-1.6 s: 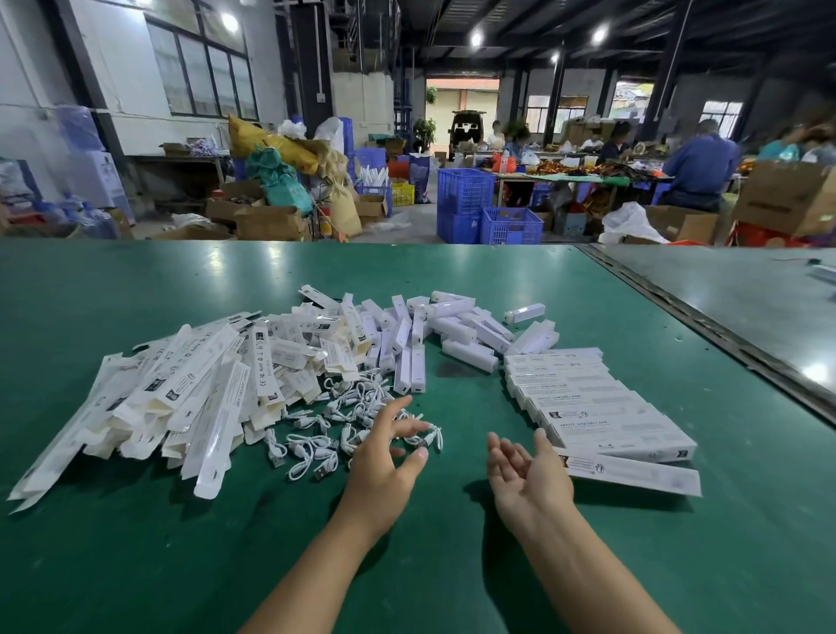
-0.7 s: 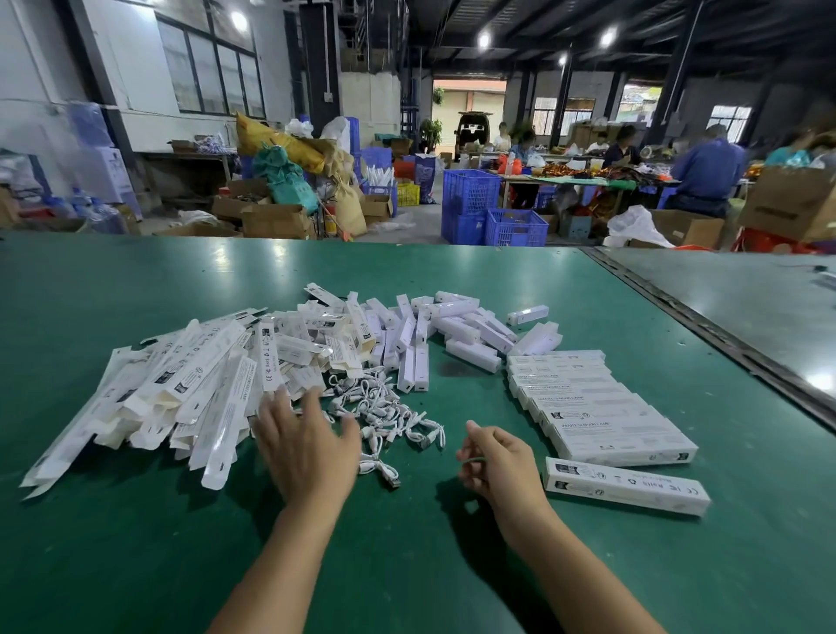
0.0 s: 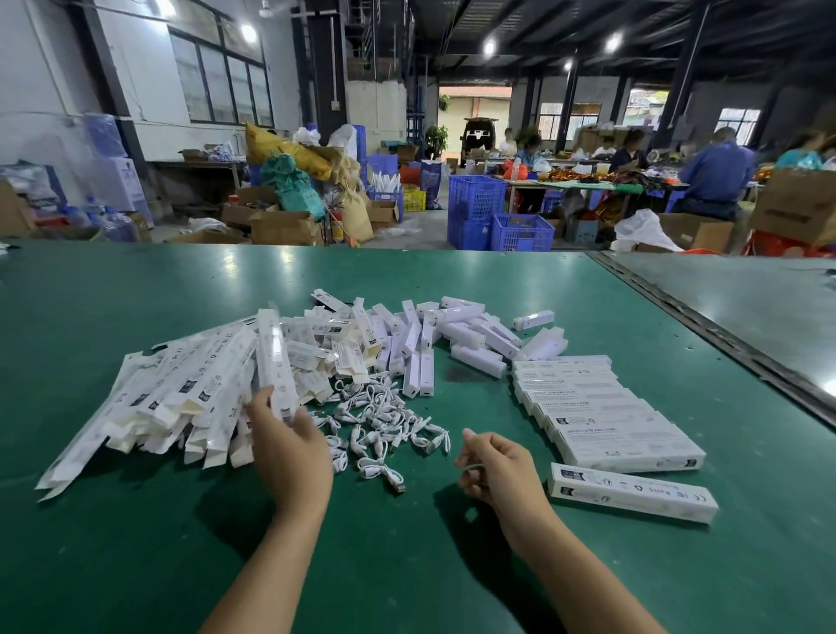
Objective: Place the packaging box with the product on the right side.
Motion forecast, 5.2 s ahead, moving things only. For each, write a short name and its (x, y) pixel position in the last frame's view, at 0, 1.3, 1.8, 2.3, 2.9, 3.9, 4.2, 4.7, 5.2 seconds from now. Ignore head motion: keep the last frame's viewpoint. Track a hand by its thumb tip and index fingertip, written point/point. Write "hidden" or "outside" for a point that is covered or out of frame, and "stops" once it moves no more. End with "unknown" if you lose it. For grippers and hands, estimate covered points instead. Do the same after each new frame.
long white packaging box: (273, 369) (384, 461) (444, 409) (433, 401) (430, 392) (417, 378) (428, 377) (442, 386) (427, 419)
left hand: (301, 409)/(273, 387) (344, 403)/(364, 389) (444, 441)/(442, 400) (453, 442)/(441, 401) (429, 426)/(433, 399) (429, 423)/(431, 400) (445, 432)/(440, 403) (442, 427)/(444, 413) (358, 400)/(412, 409)
right hand: (461, 434)/(462, 460) (410, 486)/(405, 472) (466, 423)/(449, 426) (469, 433)/(454, 431) (457, 457)/(437, 435) (454, 444)/(451, 434) (450, 448)/(456, 420) (455, 456)/(448, 415) (458, 447)/(463, 413)

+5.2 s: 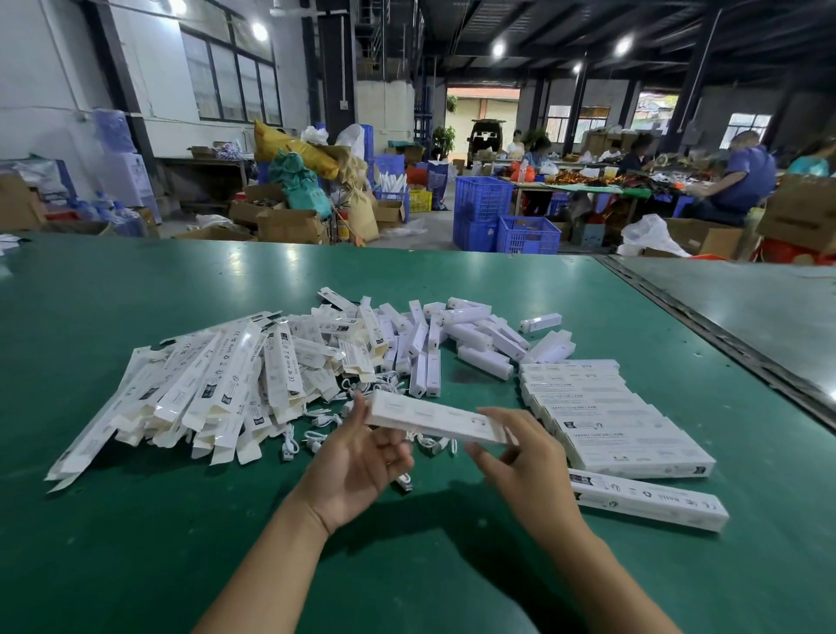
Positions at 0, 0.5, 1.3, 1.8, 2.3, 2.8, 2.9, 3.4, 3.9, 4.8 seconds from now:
long white packaging box: (436, 420) (408, 412) (347, 411) (344, 412) (334, 408) (329, 408) (329, 406) (346, 398) (345, 408) (378, 411)
small white bar-shaped product: (434, 373) (434, 373) (434, 373) (450, 392) (469, 408) (458, 417) (454, 423) (460, 428) (458, 421) hidden
left hand: (368, 399)/(420, 409) (422, 419)/(426, 417) (355, 399)/(361, 408) (349, 398)/(357, 409) (349, 397)/(349, 401) (343, 395)/(341, 396) (344, 395)/(342, 393) (361, 396)/(359, 411) (377, 401)/(379, 403) (410, 410)/(410, 410)
right hand: (466, 449)/(472, 415) (441, 466)/(455, 414) (422, 397)/(425, 377) (453, 416)/(458, 411) (499, 431)/(502, 416) (479, 451)/(478, 421) (477, 456)/(474, 427) (484, 453)/(476, 420) (481, 446)/(475, 409) (451, 469)/(449, 401)

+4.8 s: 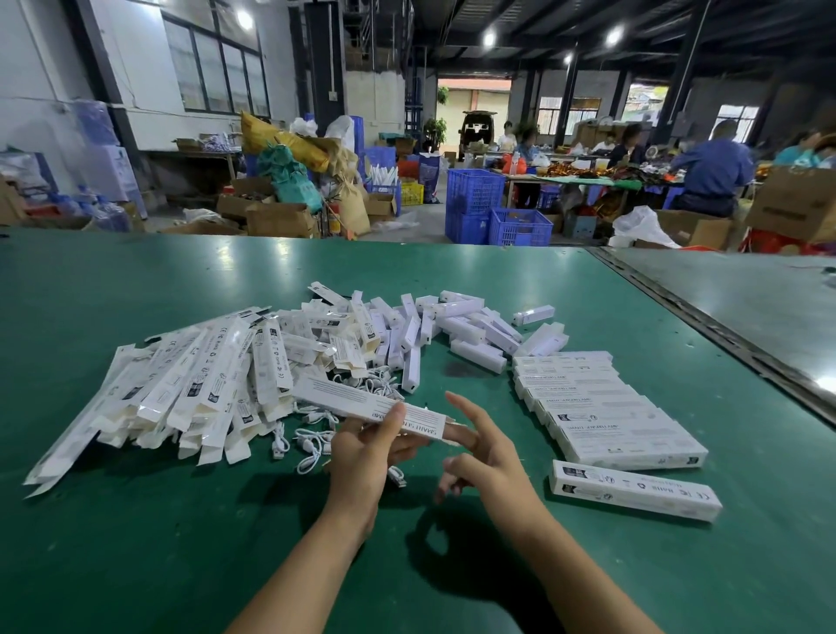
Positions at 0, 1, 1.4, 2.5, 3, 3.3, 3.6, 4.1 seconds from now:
long white packaging box: (368, 408) (308, 405) (313, 405) (331, 405) (365, 408) (370, 408) stops
coiled white USB cable: (395, 475) (381, 468) (439, 464) (455, 440) (448, 432) hidden hidden hidden
left hand: (401, 406)/(402, 406) (335, 390)/(343, 394) (339, 391)/(344, 397) (359, 395)/(367, 400) (391, 408)/(395, 407) (400, 411)/(401, 407) stops
right hand: (443, 466)/(441, 396) (387, 474)/(396, 461) (454, 457)/(447, 445) (442, 449)/(448, 424) (443, 445)/(452, 434) (440, 442)/(448, 435) (442, 440)/(455, 429) (442, 441)/(452, 419)

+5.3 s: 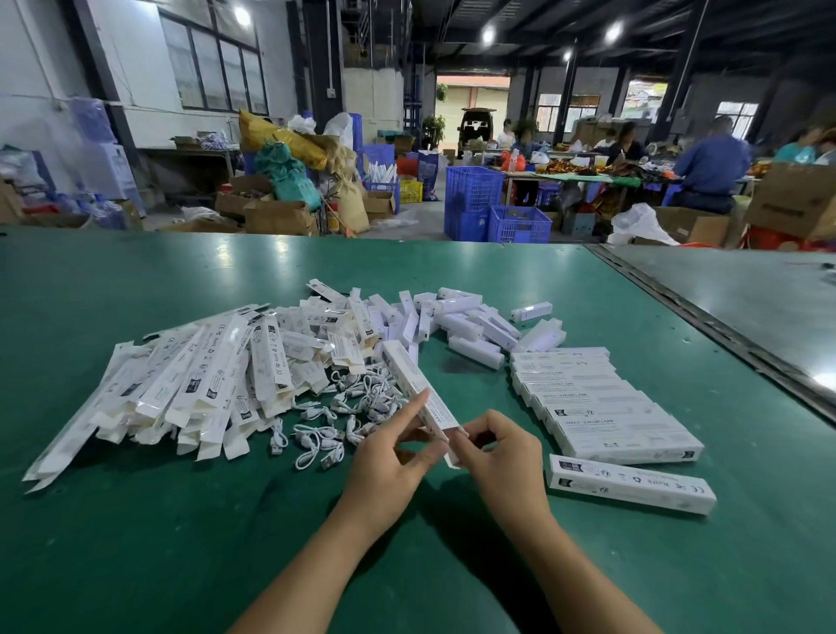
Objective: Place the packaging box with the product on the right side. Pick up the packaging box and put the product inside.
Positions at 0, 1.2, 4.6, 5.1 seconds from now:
long white packaging box: (421, 391) (421, 396) (659, 491) (666, 488)
left hand: (448, 442)/(432, 387) (415, 420)/(427, 397) (599, 505)/(623, 495) (601, 492)/(612, 492)
right hand: (447, 432)/(460, 448) (436, 437)/(442, 411) unknown

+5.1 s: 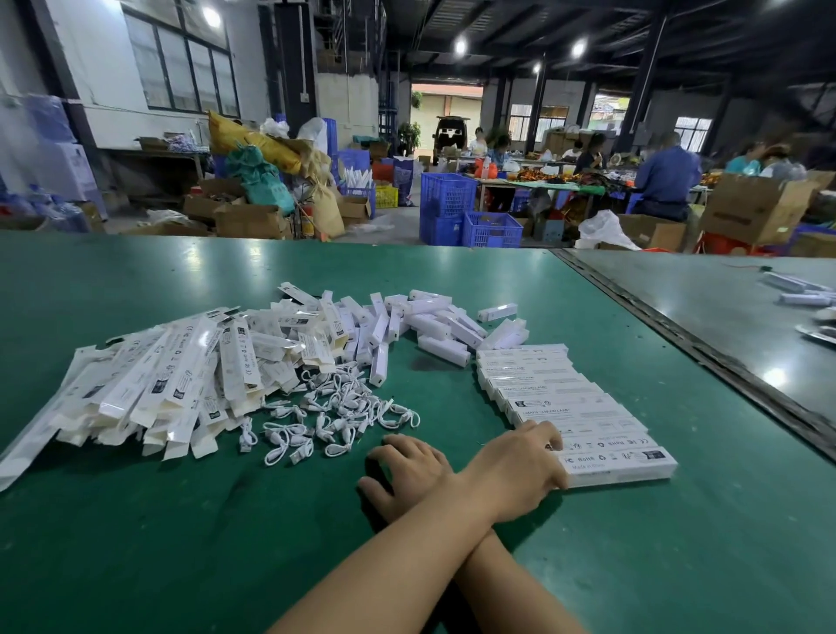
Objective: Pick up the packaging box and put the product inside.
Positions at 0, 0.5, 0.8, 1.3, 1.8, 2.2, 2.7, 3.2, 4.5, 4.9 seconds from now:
long white packaging box: (240, 357) (240, 357) (240, 357) (238, 345) (412, 342) (413, 359) (392, 388) (366, 426) (399, 386) (386, 384)
left hand: (554, 474)/(565, 475) (460, 373)/(464, 365) (290, 391)/(289, 357) (260, 375)/(258, 368) (414, 404)/(402, 393) (435, 450)/(436, 423) (401, 403)/(402, 398) (350, 400)/(356, 381) (439, 453)/(417, 396) (421, 432)/(402, 392)

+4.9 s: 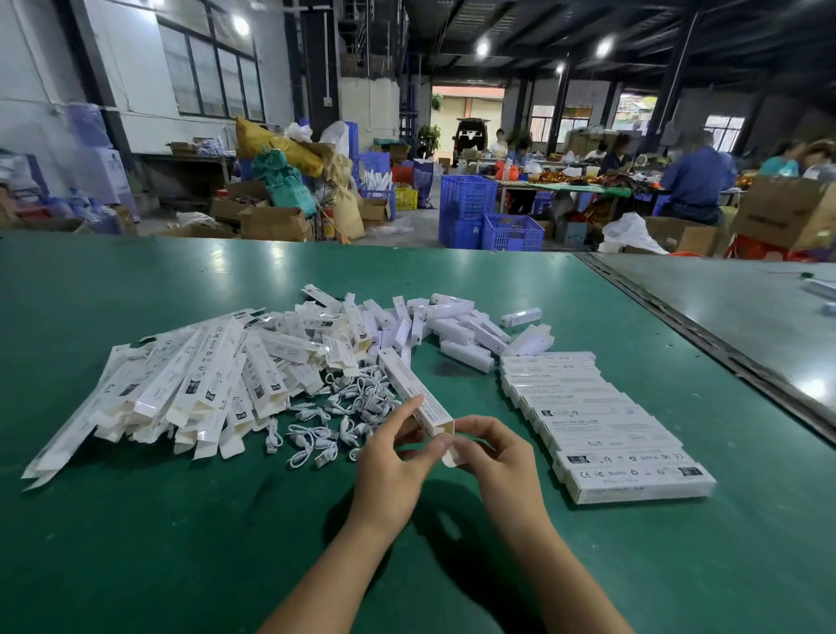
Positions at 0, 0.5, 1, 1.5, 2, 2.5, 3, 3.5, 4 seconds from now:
long white packaging box: (417, 392) (422, 392) (417, 399) (419, 394) (423, 397) (437, 398) (457, 398) (427, 419) (348, 408)
left hand: (448, 439)/(429, 399) (457, 435)/(438, 399) (437, 427)/(433, 398) (441, 434)/(439, 401) (437, 433)/(438, 403) (435, 441)/(452, 414) (444, 427)/(455, 408) (432, 426)/(425, 423) (358, 399)/(359, 400)
right hand: (452, 445)/(448, 435) (457, 448)/(449, 437) (449, 446)/(446, 431) (451, 442)/(457, 424) (457, 439)/(450, 433) (448, 445)/(463, 420) (479, 445)/(470, 400) (453, 458)/(446, 435) (440, 428)/(449, 410)

